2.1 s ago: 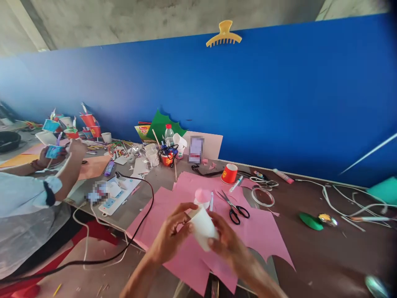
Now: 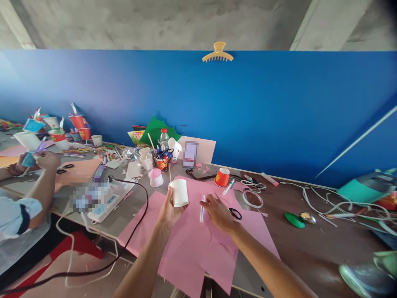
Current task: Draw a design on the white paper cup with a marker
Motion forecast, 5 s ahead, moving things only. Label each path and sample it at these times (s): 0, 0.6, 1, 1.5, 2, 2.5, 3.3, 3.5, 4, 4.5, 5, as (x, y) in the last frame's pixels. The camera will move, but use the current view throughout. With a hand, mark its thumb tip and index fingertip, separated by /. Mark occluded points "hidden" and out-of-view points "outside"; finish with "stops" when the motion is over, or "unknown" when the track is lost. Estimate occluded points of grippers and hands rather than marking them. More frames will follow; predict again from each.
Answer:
white paper cup: (179, 193) (194, 190) (197, 196) stops
white marker with pink tip: (202, 209) (238, 183) (216, 195) stops
left hand: (173, 183)/(184, 185) (187, 180)/(198, 184) (191, 184)/(199, 188) (191, 182)/(201, 187) stops
right hand: (210, 208)/(200, 208) (232, 181)/(234, 185) (211, 191)/(207, 190) stops

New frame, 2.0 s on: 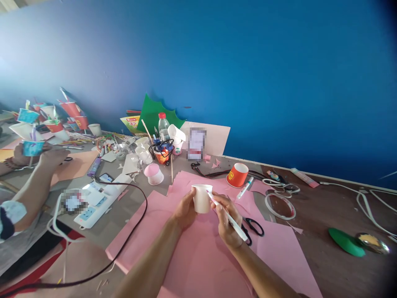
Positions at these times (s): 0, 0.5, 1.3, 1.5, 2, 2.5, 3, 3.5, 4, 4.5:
white paper cup: (202, 199) (202, 199) (202, 199) (202, 199) (202, 198) (202, 198) (201, 198) (202, 198) (202, 199) (195, 191)
left hand: (197, 186)/(209, 189) (196, 186)/(208, 188) (196, 186)/(209, 186) (195, 186)/(209, 187) (196, 186)/(208, 187) (195, 185)/(208, 186) (195, 186)/(208, 186) (196, 186)/(209, 188) (196, 186)/(208, 187) (187, 180)/(194, 176)
right hand: (219, 204)/(213, 200) (218, 204)/(212, 200) (218, 202)/(212, 199) (218, 202)/(212, 199) (219, 203)/(212, 200) (219, 201)/(213, 197) (219, 202)/(212, 198) (218, 202)/(212, 199) (219, 201)/(213, 197) (221, 203)/(215, 191)

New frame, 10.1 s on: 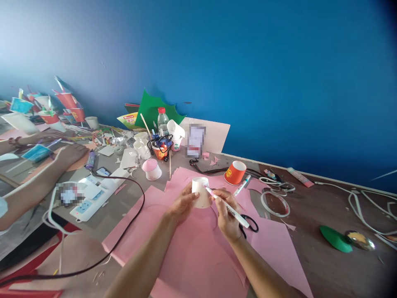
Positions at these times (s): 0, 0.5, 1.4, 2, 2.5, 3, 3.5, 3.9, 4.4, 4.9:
white marker with pink tip: (230, 209) (230, 207) (218, 213) (222, 212) (224, 211) (224, 212) (224, 211) (224, 210) (227, 210) (228, 206)
right hand: (218, 196)/(212, 195) (219, 194)/(213, 194) (211, 203)/(207, 192) (213, 202)/(210, 193) (213, 201)/(209, 193) (214, 201)/(209, 194) (214, 200)/(209, 194) (214, 199)/(209, 194) (216, 197)/(211, 194) (219, 194)/(214, 193)

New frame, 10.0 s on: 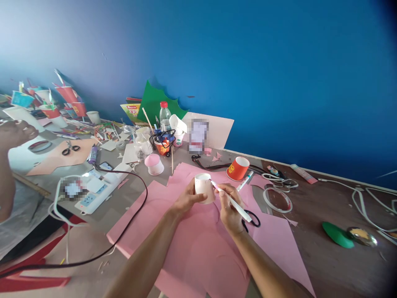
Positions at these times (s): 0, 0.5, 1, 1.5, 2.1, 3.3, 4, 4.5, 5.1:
right hand: (223, 190)/(217, 188) (223, 192)/(217, 190) (219, 194)/(213, 191) (220, 193)/(214, 189) (224, 191)/(219, 189) (217, 196)/(212, 191) (219, 193)/(217, 188) (217, 195)/(215, 190) (214, 196)/(212, 191)

